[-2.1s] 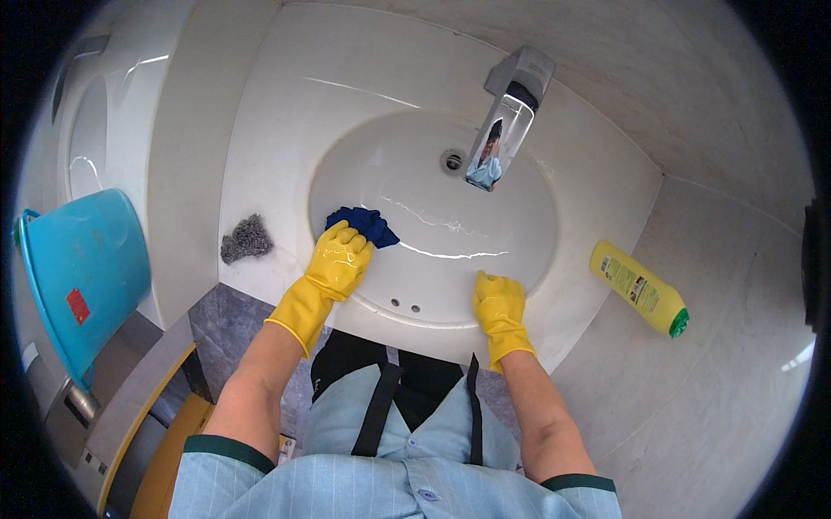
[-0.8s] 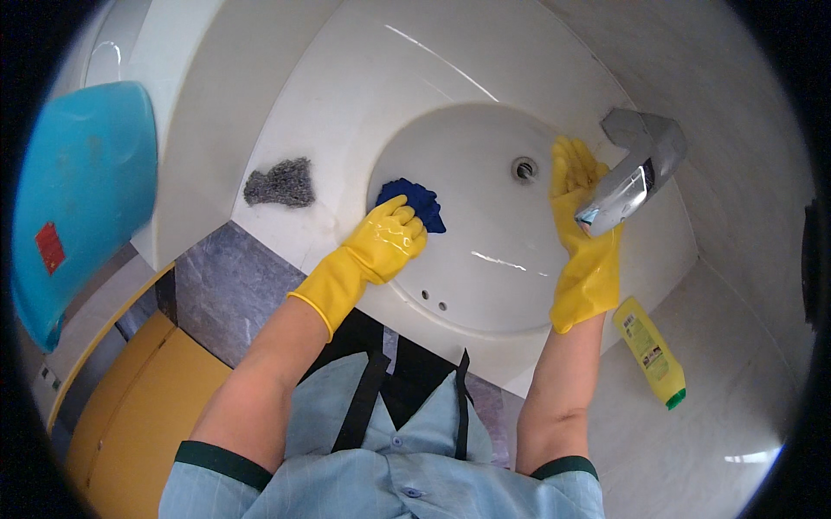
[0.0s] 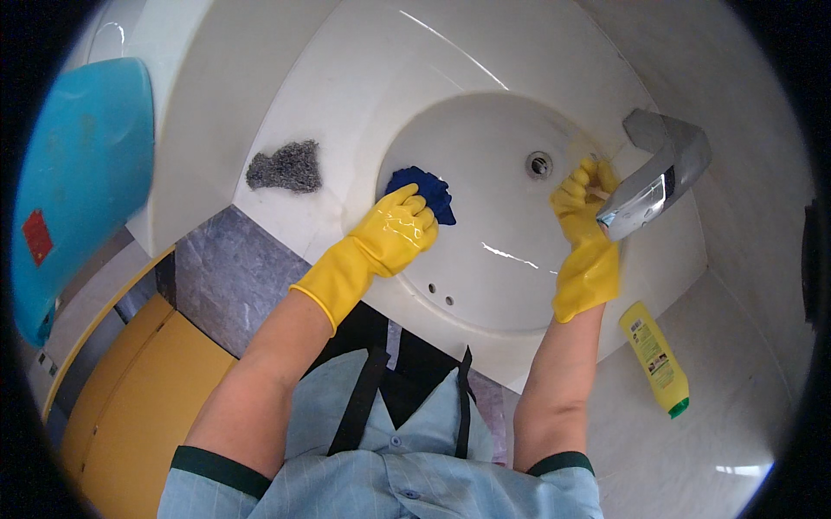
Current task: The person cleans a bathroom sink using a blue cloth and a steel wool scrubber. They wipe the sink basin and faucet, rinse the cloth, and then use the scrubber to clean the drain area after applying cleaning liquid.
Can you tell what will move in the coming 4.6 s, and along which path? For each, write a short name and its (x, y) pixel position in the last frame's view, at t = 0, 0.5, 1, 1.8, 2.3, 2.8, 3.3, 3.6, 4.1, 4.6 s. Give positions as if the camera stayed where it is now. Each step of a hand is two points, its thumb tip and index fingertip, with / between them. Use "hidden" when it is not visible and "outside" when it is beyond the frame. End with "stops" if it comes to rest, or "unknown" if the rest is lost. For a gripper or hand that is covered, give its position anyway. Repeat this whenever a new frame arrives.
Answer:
right hand: (610, 170)/(595, 154) (491, 173)/(473, 158) (595, 146)/(567, 122) (511, 128)/(484, 123) (545, 245)/(542, 244) (608, 166)/(587, 144) (608, 182)/(593, 165) (617, 181)/(597, 154) (626, 201)/(600, 176) (558, 168)/(548, 159)

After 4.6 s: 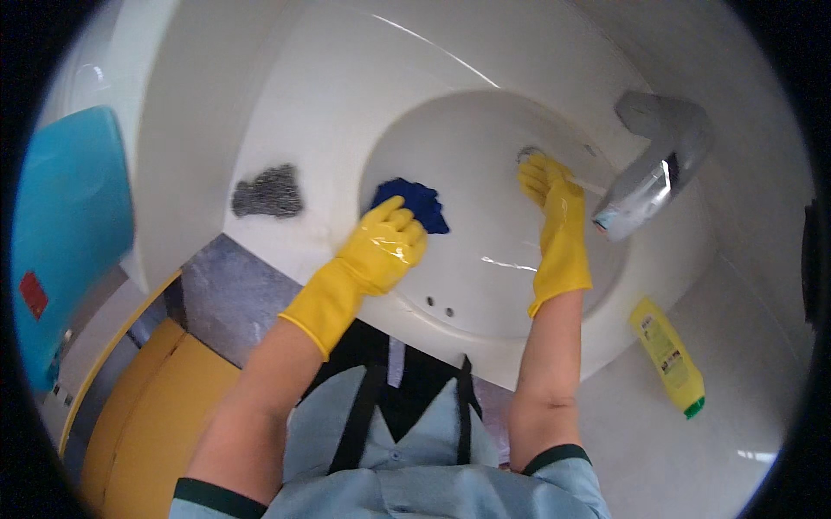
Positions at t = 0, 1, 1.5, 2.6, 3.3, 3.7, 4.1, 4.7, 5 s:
steel wool scrubber: (267, 193) (499, 168) (542, 175) (548, 171) (550, 160) (549, 168) (529, 165) (521, 158) (543, 154)
right hand: (551, 164)/(540, 155) (484, 189)/(495, 158) (531, 182)/(538, 172) (542, 181)/(544, 175) (542, 169)/(542, 161) (540, 177)/(542, 173) (517, 178)/(519, 178) (510, 164)/(512, 163) (529, 167)/(532, 165)

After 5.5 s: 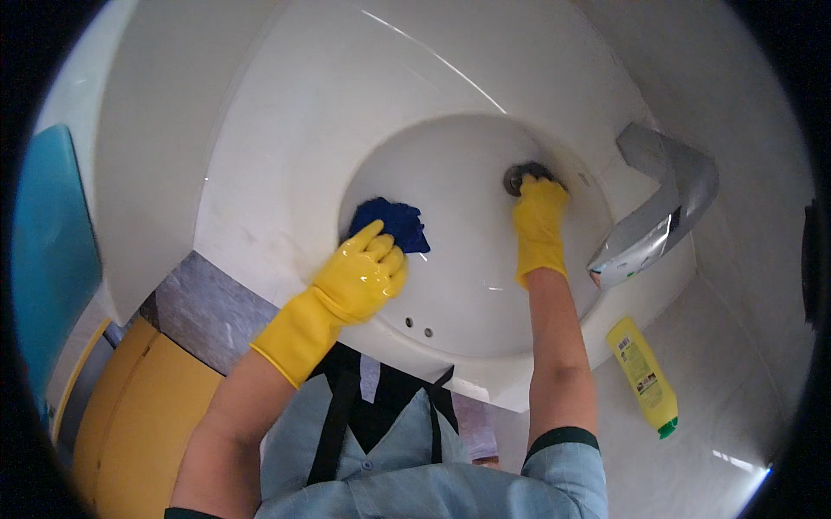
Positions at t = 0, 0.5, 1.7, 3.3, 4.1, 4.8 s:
steel wool scrubber: (534, 175) (540, 183) (530, 172) (506, 197) (502, 198) (521, 203)
right hand: (525, 191)/(526, 187) (529, 196)/(532, 193) (515, 176)/(518, 175) (501, 201)/(507, 188) (492, 209)/(497, 199) (508, 221)/(516, 199)

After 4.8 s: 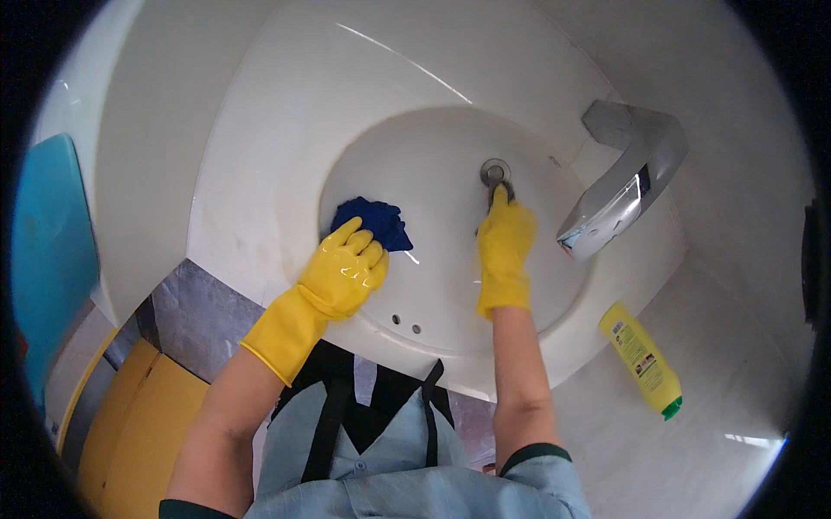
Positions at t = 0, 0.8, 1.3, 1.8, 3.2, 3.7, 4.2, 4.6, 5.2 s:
steel wool scrubber: (499, 195) (495, 195) (470, 194) (476, 171) (466, 234) stops
right hand: (490, 216)/(497, 194) (493, 207)/(500, 193) (463, 205)/(471, 191) (453, 192)/(467, 169) (486, 178)/(496, 167) (496, 173)/(503, 165) (561, 170)/(532, 162) (576, 184)/(547, 163) (579, 171)/(544, 162)

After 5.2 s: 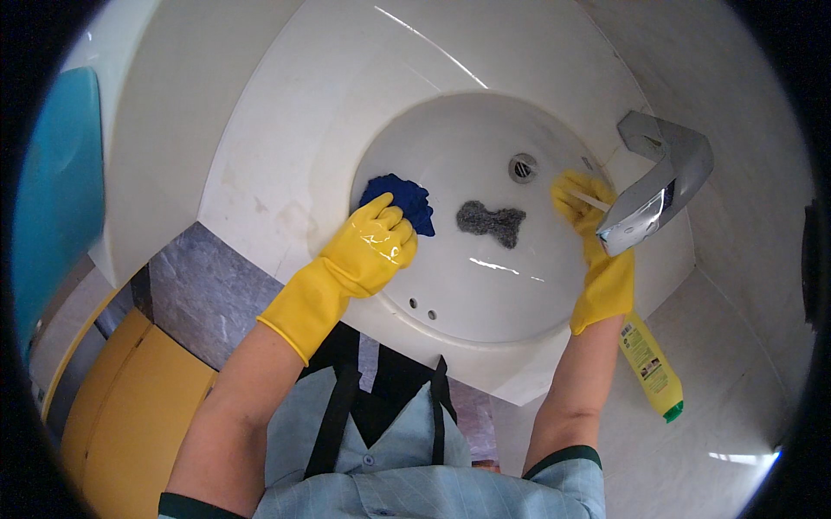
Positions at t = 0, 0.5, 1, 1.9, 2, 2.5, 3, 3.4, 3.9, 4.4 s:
blue cloth: (399, 204) (397, 203) (400, 204) (410, 210) (411, 210) (415, 212) (409, 207) (403, 202) (434, 299) (259, 352)
steel wool scrubber: (491, 222) (491, 222) (491, 222) (500, 292) (502, 294) (510, 297) (511, 296) (508, 295) (502, 294) (481, 309)
left hand: (401, 258)/(410, 238) (400, 259)/(410, 238) (398, 253)/(409, 236) (395, 232)/(402, 229) (395, 231)/(403, 229) (403, 233)/(407, 231) (401, 226)/(408, 218) (394, 224)/(392, 213) (407, 286)/(407, 275) (251, 370)/(234, 341)
right hand: (607, 174)/(573, 161) (615, 174)/(576, 168) (538, 207)/(554, 186) (486, 301)/(498, 294) (490, 301)/(499, 295) (495, 300)/(507, 298) (498, 297)/(509, 295) (494, 297)/(505, 296) (492, 295)/(502, 293) (483, 259)/(481, 259)

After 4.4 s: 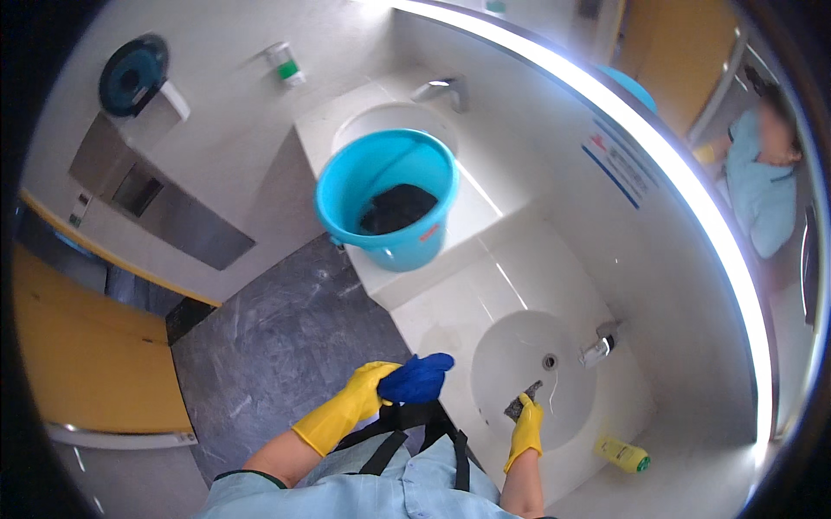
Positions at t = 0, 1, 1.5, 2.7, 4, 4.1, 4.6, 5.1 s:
blue cloth: (415, 379) (287, 237) (310, 153) (408, 142) (399, 132) (380, 131) (386, 194) (430, 170)
steel wool scrubber: (522, 401) (315, 217) (363, 153) (360, 123) (361, 101) stops
left hand: (400, 387)/(403, 369) (276, 255)/(273, 235) (298, 163)/(302, 148) (372, 127)/(378, 133) (369, 96)/(378, 104) stops
right hand: (521, 392)/(519, 394) (313, 232)/(331, 228) (361, 166)/(382, 159) (387, 148)/(406, 140) (384, 125)/(398, 135) (362, 128)/(379, 129) (370, 199)/(381, 200) (410, 163)/(426, 154)

